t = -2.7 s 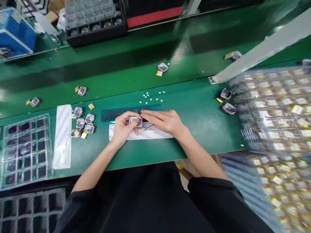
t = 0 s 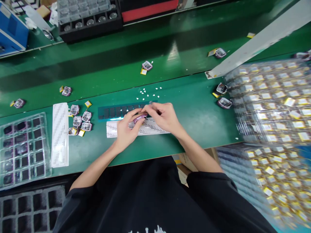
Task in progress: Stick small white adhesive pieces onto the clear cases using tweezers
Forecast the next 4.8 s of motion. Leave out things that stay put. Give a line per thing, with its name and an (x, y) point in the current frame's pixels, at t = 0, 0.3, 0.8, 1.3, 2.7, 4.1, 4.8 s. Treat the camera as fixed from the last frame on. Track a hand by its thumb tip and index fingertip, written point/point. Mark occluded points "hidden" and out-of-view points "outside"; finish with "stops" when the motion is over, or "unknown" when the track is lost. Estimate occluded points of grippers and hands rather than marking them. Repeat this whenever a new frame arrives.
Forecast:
metal tweezers: (155, 110) (190, 118) (179, 120) (188, 118) (170, 123) (156, 109) (145, 129)
clear case with yellow battery: (140, 118) (151, 131) (152, 130) (153, 129) (148, 126) (122, 104) (124, 107)
left hand: (145, 119)/(143, 111) (154, 132)/(157, 130) (154, 131)/(158, 128) (155, 130)/(158, 127) (150, 130)/(155, 120) (125, 105)/(128, 108) (126, 109)/(122, 112)
right hand: (145, 107)/(143, 113) (194, 108)/(175, 118) (176, 116)/(168, 120) (185, 114)/(176, 118) (161, 122)/(153, 126) (147, 107)/(140, 99) (135, 127)/(131, 127)

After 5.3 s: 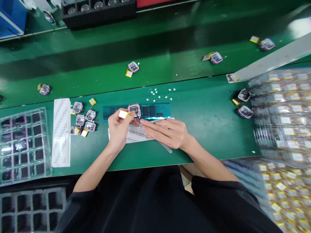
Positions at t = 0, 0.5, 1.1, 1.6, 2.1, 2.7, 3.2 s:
metal tweezers: (156, 137) (160, 133) (167, 128) (169, 123) (174, 120) (170, 120) (169, 116)
clear case with yellow battery: (135, 111) (134, 109) (137, 114) (140, 113) (137, 112) (138, 112) (100, 82)
left hand: (136, 111)/(133, 115) (138, 109)/(133, 109) (140, 114)/(136, 115) (144, 113)/(138, 107) (142, 111)/(134, 106) (142, 112)/(135, 106) (104, 79)/(102, 78)
right hand: (144, 134)/(139, 131) (150, 131)/(146, 122) (154, 126)/(147, 120) (158, 123)/(147, 119) (165, 119)/(153, 116) (162, 119)/(151, 115) (165, 115)/(159, 108)

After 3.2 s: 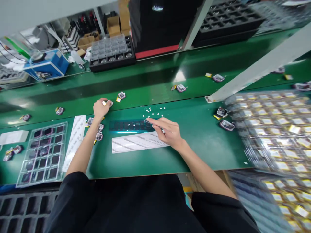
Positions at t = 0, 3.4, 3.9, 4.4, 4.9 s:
metal tweezers: (155, 126) (146, 138) (148, 143) (153, 138) (151, 129)
clear case with yellow battery: (109, 104) (91, 108) stops
clear case with yellow battery: (121, 95) (137, 132) (140, 132) stops
left hand: (113, 102)/(111, 101) (139, 128)/(137, 128) (141, 130)/(139, 129) (142, 131)/(139, 131) (144, 133)/(142, 128)
right hand: (153, 126)/(147, 120) (147, 135)/(137, 126) (147, 133)/(140, 129) (145, 131)/(139, 129) (142, 129)/(143, 131)

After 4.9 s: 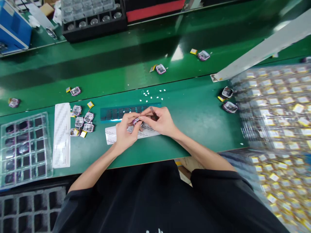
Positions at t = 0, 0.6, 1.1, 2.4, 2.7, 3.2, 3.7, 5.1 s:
metal tweezers: (151, 116) (187, 126) (183, 126) (165, 119) (165, 119) (165, 119) (163, 119) (170, 115)
clear case with yellow battery: (138, 121) (155, 133) (156, 133) (145, 124) (145, 125) (145, 125) (144, 126) (153, 121)
left hand: (142, 122)/(139, 116) (155, 132)/(157, 128) (154, 132)/(158, 127) (148, 130)/(151, 119) (148, 130)/(151, 119) (148, 131)/(151, 121) (148, 132)/(151, 122) (148, 121)/(153, 119)
right hand: (140, 118)/(140, 119) (180, 122)/(175, 124) (177, 123)/(170, 126) (158, 116)/(151, 124) (158, 117)/(150, 124) (158, 117)/(150, 124) (156, 118)/(149, 125) (162, 114)/(155, 113)

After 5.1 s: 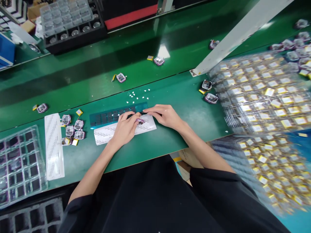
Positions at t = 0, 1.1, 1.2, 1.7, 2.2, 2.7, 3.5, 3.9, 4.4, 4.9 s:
metal tweezers: (155, 113) (135, 130) (135, 130) (134, 131) (135, 127) (137, 120) (140, 121) (138, 121) (137, 121) (139, 122)
clear case with yellow battery: (139, 120) (107, 112) (107, 112) (107, 113) (108, 112) (93, 109) (65, 103) stops
clear case with yellow battery: (121, 78) (121, 78) (121, 78) (121, 78) (121, 78) (121, 78) (121, 120) (116, 122) (117, 123) (123, 125)
left hand: (137, 121)/(141, 119) (114, 114)/(109, 117) (115, 115)/(109, 118) (116, 114)/(112, 119) (118, 114)/(115, 113) (99, 87)/(97, 83) (128, 117)/(127, 114) (124, 119)/(125, 115) (124, 122)/(126, 116) (130, 123)/(131, 119)
right hand: (148, 113)/(142, 113) (127, 126)/(120, 128) (127, 126)/(119, 128) (127, 127)/(116, 130) (130, 123)/(121, 120) (133, 118)/(124, 117) (131, 119)/(127, 114) (132, 119)/(127, 118) (137, 119)/(127, 119) (138, 117)/(128, 117)

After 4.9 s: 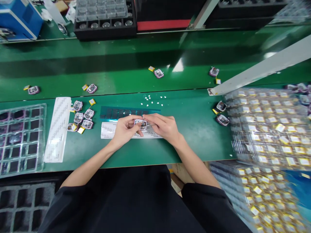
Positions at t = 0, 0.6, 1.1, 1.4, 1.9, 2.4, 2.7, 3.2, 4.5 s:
metal tweezers: (152, 125) (150, 125) (150, 131) (149, 130) (146, 135) (156, 122) (184, 122) (180, 135) (171, 132)
clear case with yellow battery: (140, 124) (141, 121) (141, 121) (141, 121) (140, 122) (145, 122) (153, 134) (156, 133) (155, 131)
left hand: (145, 123)/(144, 120) (144, 121)/(140, 118) (143, 121)/(138, 120) (142, 122)/(139, 120) (141, 122)/(139, 122) (143, 125)/(142, 122) (153, 134)/(156, 133) (151, 134)/(156, 133) (154, 136)/(156, 127)
right hand: (151, 119)/(142, 118) (151, 118)/(140, 115) (148, 121)/(140, 120) (148, 121)/(141, 120) (148, 124)/(140, 120) (144, 121)/(144, 123) (187, 111)/(167, 123) (177, 130)/(168, 134) (167, 129)/(159, 131)

